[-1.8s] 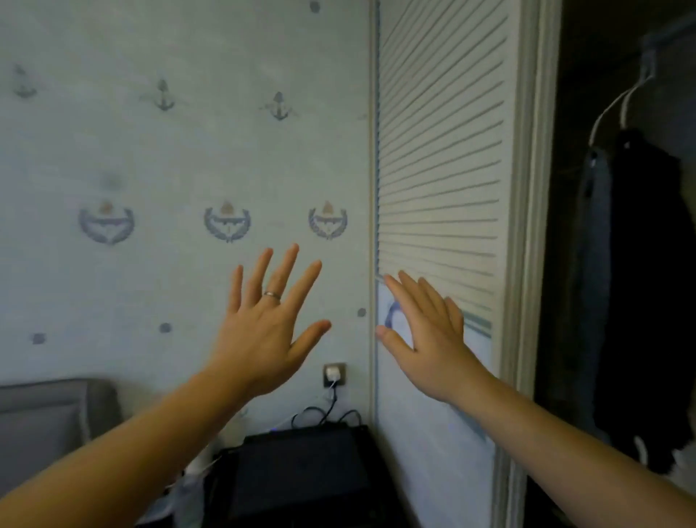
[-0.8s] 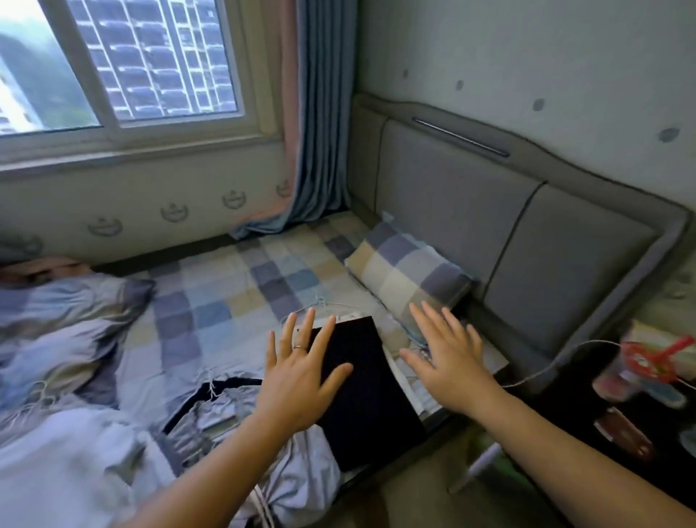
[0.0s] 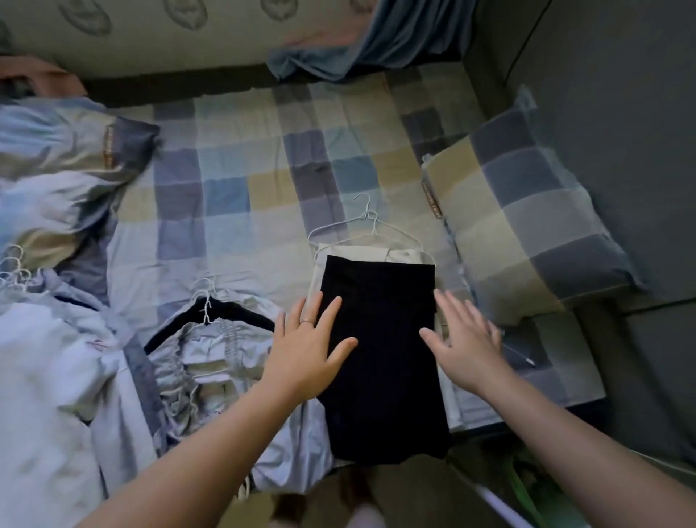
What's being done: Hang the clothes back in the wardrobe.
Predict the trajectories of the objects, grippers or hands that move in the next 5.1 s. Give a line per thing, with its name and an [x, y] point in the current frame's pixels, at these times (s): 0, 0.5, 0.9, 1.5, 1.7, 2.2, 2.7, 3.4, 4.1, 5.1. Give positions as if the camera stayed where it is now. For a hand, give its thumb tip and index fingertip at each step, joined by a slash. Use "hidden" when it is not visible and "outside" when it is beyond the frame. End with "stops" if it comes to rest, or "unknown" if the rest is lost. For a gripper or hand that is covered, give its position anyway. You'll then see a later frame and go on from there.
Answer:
black trousers on a wire hanger: [383, 354] [383, 354] [375, 334] [378, 328] [378, 328] [373, 351] [339, 471] outside hidden hidden
left hand: [351, 335]/[336, 292] [339, 301]/[329, 281] [337, 262]/[320, 251] [334, 247]/[320, 249] [338, 237]/[313, 241] [309, 247]/[304, 259] [277, 350]/[276, 344] outside unknown
right hand: [423, 324]/[436, 286] [405, 279]/[420, 265] [416, 265]/[435, 257] [429, 251]/[432, 255] [441, 250]/[441, 252] [474, 290]/[476, 290] outside unknown

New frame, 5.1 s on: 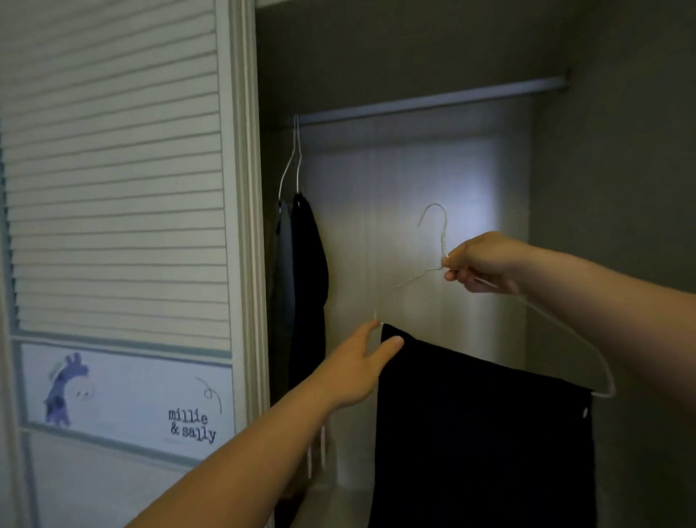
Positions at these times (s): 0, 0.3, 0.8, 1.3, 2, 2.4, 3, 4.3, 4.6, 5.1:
black trousers on a wire hanger: [484, 441] [441, 384] [371, 294] [334, 241] [287, 250] [296, 261] [318, 292] stops
left hand: [397, 334]/[379, 311] [386, 274]/[384, 275] [371, 189]/[370, 202] [347, 148]/[343, 162] [310, 167]/[304, 159] [310, 184]/[303, 165] [194, 289]/[159, 242] unknown
right hand: [444, 264]/[446, 265] [423, 222]/[417, 226] [371, 164]/[371, 162] [337, 122]/[338, 120] [296, 146]/[295, 148] [298, 145]/[294, 147] [212, 300]/[219, 242] unknown

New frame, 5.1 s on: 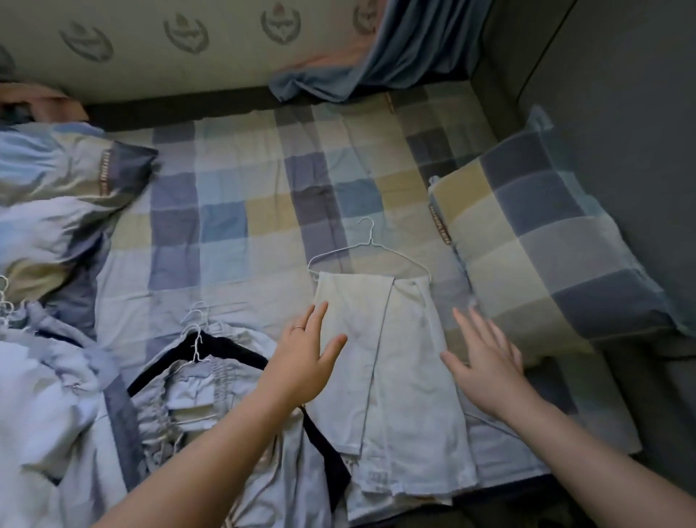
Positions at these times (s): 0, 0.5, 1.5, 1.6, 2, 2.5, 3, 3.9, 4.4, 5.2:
white trousers on a wire hanger: [391, 381] [391, 381] [381, 356] [383, 364] [377, 405] [399, 524] outside hidden hidden hidden
left hand: [343, 332]/[324, 297] [329, 296]/[314, 279] [331, 259]/[313, 245] [327, 260]/[311, 247] [290, 292]/[296, 286] [288, 439]/[307, 432] outside unknown
right hand: [443, 346]/[456, 304] [408, 296]/[420, 279] [446, 276]/[462, 267] [457, 285]/[471, 275] [511, 379]/[524, 365] outside unknown

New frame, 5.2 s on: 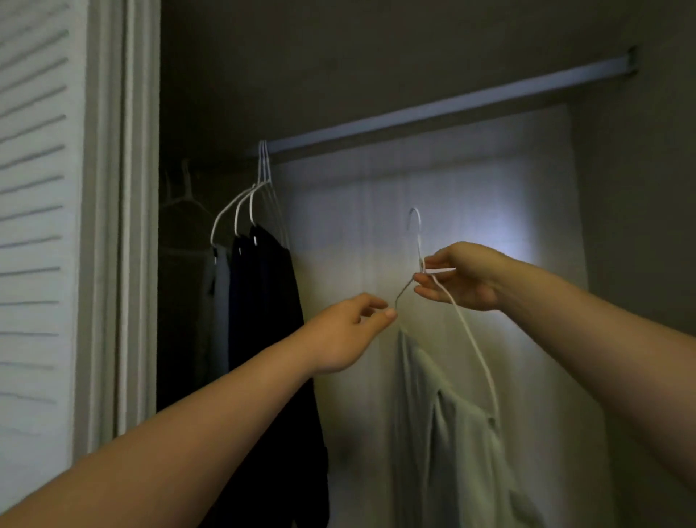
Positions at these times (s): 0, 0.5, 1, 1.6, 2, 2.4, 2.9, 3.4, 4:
white trousers on a wire hanger: [451, 446] [358, 338] [334, 277] [295, 290] [291, 293] [307, 323] [307, 323] hidden hidden
left hand: [395, 308]/[388, 302] [331, 209]/[333, 215] [301, 164]/[298, 174] [258, 212]/[261, 194] [251, 214]/[263, 188] [263, 222]/[256, 178] outside unknown
right hand: [425, 264]/[420, 267] [347, 170]/[346, 175] [306, 132]/[309, 133] [267, 179]/[264, 179] [266, 177]/[262, 182] [258, 195]/[269, 177] [10, 477]/[73, 344] unknown

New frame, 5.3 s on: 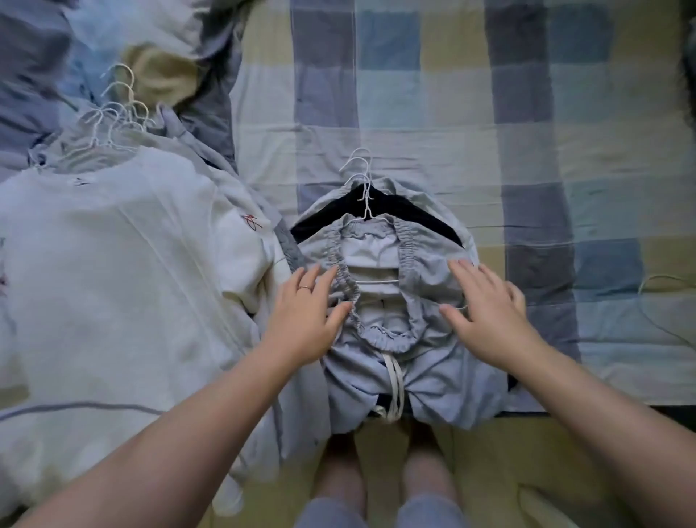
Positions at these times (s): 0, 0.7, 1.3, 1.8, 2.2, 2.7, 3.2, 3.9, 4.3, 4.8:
grey drawstring shorts on a wire hanger: [397, 332] [396, 329] [413, 330] [529, 418] outside hidden hidden hidden hidden hidden
left hand: [346, 296]/[332, 262] [337, 233]/[330, 228] [369, 254]/[371, 246] [604, 393]/[609, 374] unknown
right hand: [442, 299]/[451, 257] [415, 232]/[418, 236] [502, 273]/[494, 272] outside unknown

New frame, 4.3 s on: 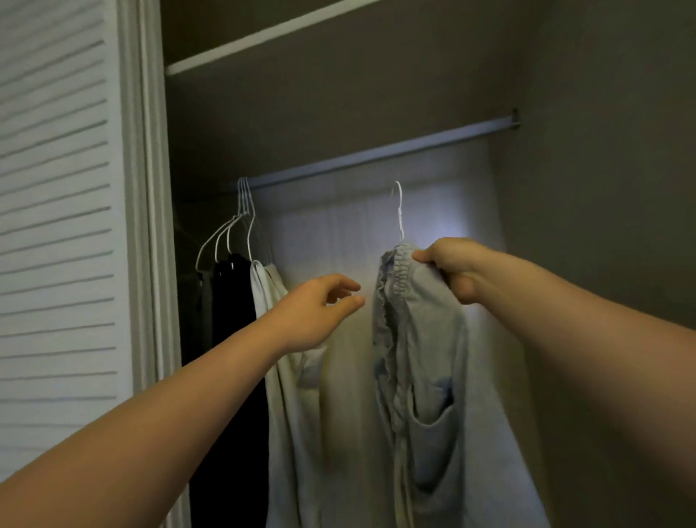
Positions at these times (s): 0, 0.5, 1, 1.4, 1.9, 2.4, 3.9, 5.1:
grey drawstring shorts on a wire hanger: [440, 397] [342, 334] [300, 288] [282, 304] [281, 313] [305, 349] hidden hidden
left hand: [364, 295]/[362, 286] [331, 266]/[320, 272] [276, 222]/[269, 225] [267, 234]/[256, 235] [263, 239]/[248, 227] [145, 328]/[124, 270] unknown
right hand: [413, 261]/[405, 271] [320, 222]/[325, 225] [271, 188]/[280, 191] [254, 213]/[260, 215] [255, 210]/[257, 217] [194, 317]/[210, 264] unknown

